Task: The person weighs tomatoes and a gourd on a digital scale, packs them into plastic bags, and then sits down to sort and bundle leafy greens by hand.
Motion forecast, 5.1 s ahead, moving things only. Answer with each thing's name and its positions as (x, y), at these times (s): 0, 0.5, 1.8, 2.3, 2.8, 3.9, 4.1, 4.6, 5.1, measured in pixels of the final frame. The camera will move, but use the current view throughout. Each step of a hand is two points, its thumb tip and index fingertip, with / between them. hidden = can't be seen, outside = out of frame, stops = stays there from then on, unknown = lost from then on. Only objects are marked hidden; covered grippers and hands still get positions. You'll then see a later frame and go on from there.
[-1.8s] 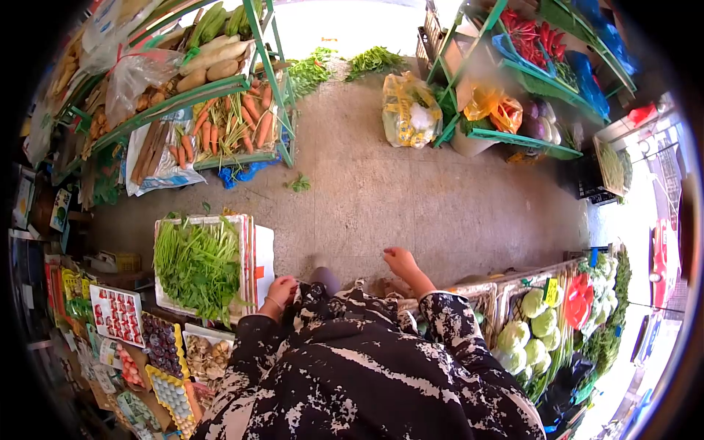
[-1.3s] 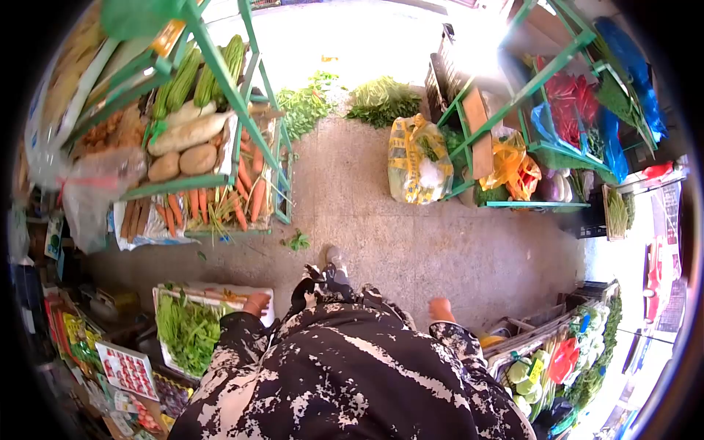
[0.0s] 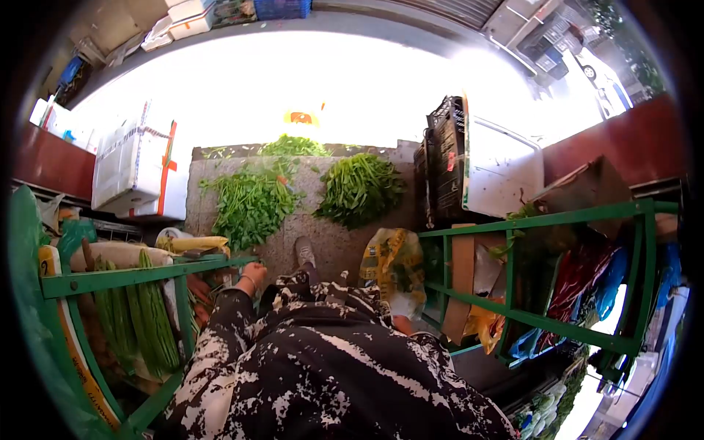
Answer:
left hand: (266, 271)/(265, 271) (277, 217)/(275, 217) (248, 102)/(247, 108) (276, 176)/(277, 177) (346, 128)/(350, 125) (348, 111)/(351, 105) (332, 125)/(336, 121) (333, 142)/(337, 144) (357, 130)/(361, 132)
right hand: (385, 314)/(386, 316) (391, 282)/(390, 284) (383, 114)/(385, 119) (381, 106)/(383, 108) (402, 71)/(402, 74) (389, 66)/(389, 70) (377, 63)/(377, 66) (317, 62)/(315, 65) (267, 90)/(267, 91)

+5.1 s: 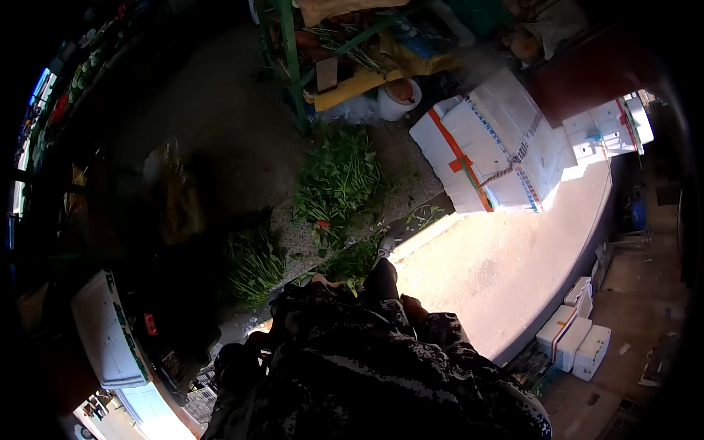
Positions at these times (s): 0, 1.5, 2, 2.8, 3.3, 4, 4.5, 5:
small red-handled knife: (322, 224) (322, 224) (322, 224) (330, 225) (360, 227) stops
left hand: (254, 313)/(253, 315) (320, 269)/(315, 260) (320, 283)/(315, 273) (318, 267)/(314, 256) stops
right hand: (395, 304)/(396, 302) (349, 256)/(345, 247) (354, 255)/(354, 253) (335, 231)/(335, 226) (323, 223)/(325, 215) (331, 227)/(325, 228) (328, 220)/(334, 214) (321, 233)/(324, 228)

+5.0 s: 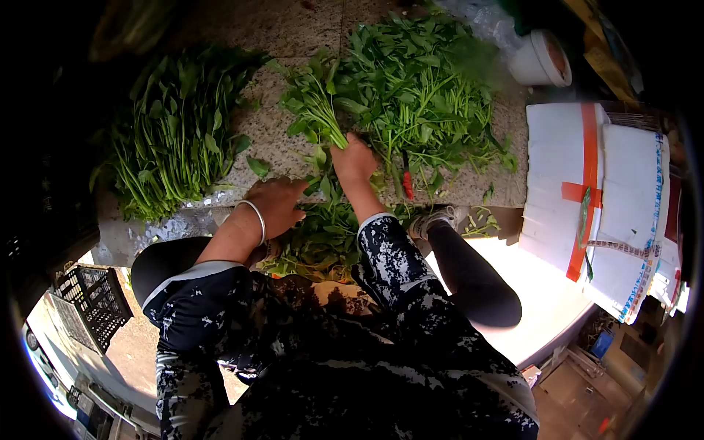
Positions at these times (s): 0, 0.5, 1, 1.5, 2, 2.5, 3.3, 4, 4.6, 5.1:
small bunch of leafy greens: (321, 112) (400, 136) (533, 177) (507, 170) stops
large loose pile of leafy greens: (420, 93) (420, 93) (420, 93) (420, 93) (420, 93) (414, 92) (365, 86) stops
gathered bundle of long-stemmed greens: hidden hidden hidden hidden hidden hidden hidden hidden (287, 155) (242, 149)
left hand: (299, 214)/(302, 184) (304, 220)/(308, 187) (307, 218)/(308, 186) (304, 210)/(306, 181) (292, 215)/(293, 187) (352, 121)/(346, 121) (369, 101)/(322, 115) (303, 166)/(300, 152) (299, 165)/(308, 170) (258, 151)/(270, 150)
right hand: (334, 147)/(346, 142) (396, 168)/(398, 166) (524, 174)/(530, 182) (445, 86)/(472, 84) (467, 98)/(472, 97) (497, 87)/(505, 105) (419, 96)/(429, 99) (370, 129)/(389, 131) (300, 229)/(304, 221) (336, 178)/(341, 172)

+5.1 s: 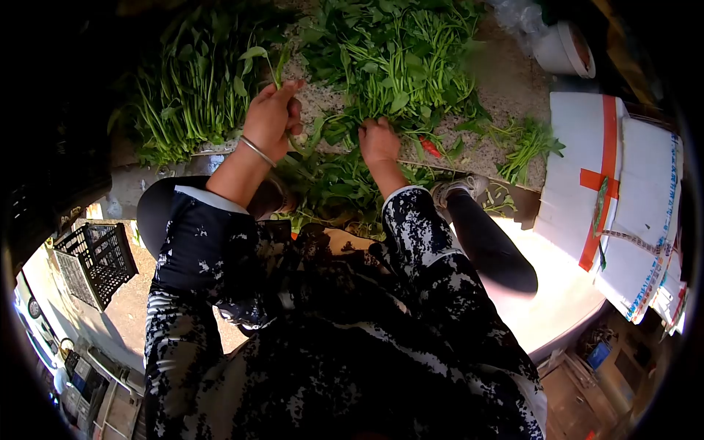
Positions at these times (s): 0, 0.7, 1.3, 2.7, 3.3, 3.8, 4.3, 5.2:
gathered bundle of long-stemmed greens: (275, 79) (276, 69) (296, 68) (298, 61) (305, 46) (288, 32) (293, 33) (321, 40)
left hand: (291, 82)/(303, 84) (294, 78)/(306, 78) (311, 78)/(320, 82) (312, 80)/(324, 86) (316, 67)/(327, 72) (300, 48)/(311, 55) (305, 52)/(315, 59) (331, 66)/(338, 64)
right hand: (361, 129)/(367, 124) (408, 124)/(410, 118) (417, 129)/(415, 136) (543, 240)/(540, 247) outside unknown

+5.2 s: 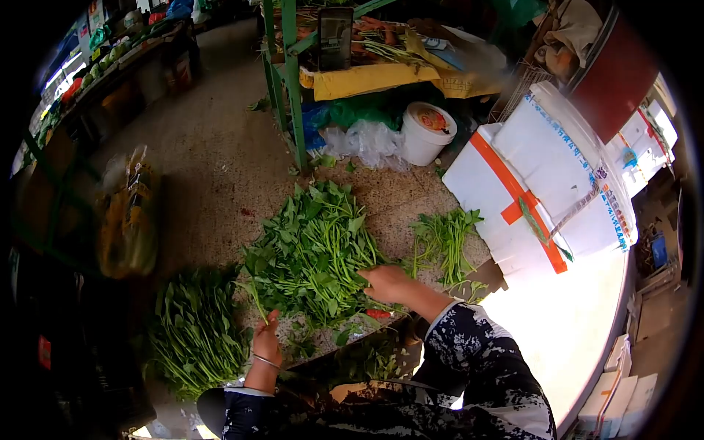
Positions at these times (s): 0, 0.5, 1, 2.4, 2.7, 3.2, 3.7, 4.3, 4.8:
gathered bundle of long-stemmed greens: (259, 302) (252, 330) (244, 333) (303, 301) (295, 310) (289, 307) (292, 301) (285, 302) (284, 304)
left hand: (274, 317)/(277, 312) (269, 338)/(274, 333) (262, 339)/(269, 334) (306, 306)/(313, 312) (310, 316)/(313, 318) (305, 324)/(310, 322) (307, 324)/(306, 320) (299, 322)/(303, 323) (303, 328)/(300, 329)
right hand: (367, 293)/(361, 273) (370, 330)/(367, 317) (326, 298)/(333, 286) (329, 321)/(331, 307) (338, 333)/(326, 317) (337, 324)/(349, 320) (317, 329)/(322, 327) (349, 360)/(352, 352) (329, 321)/(341, 306)

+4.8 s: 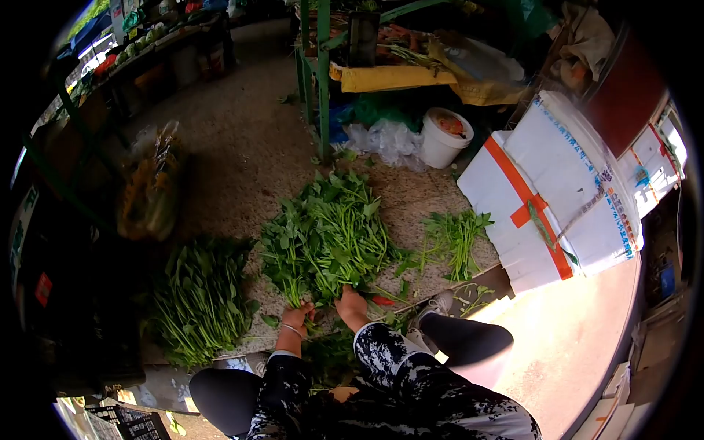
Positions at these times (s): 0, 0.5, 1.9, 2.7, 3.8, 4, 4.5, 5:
gathered bundle of long-stemmed greens: (293, 277) (295, 275) (292, 282) (270, 280) (297, 269) (298, 270) (301, 257) (294, 264)
left hand: (308, 303)/(305, 303) (304, 297)/(303, 300) (311, 300)/(309, 296) (296, 292)/(296, 292) (321, 275)/(326, 281) (320, 278)/(328, 281) (325, 272)/(322, 283) (317, 277)/(323, 283)
right hand: (334, 300)/(347, 288) (319, 310)/(322, 305) (325, 315)/(330, 321) (343, 270)/(355, 264) (333, 297)/(341, 286) (354, 281)/(356, 282) (332, 286)/(337, 283) (359, 332)/(367, 333)

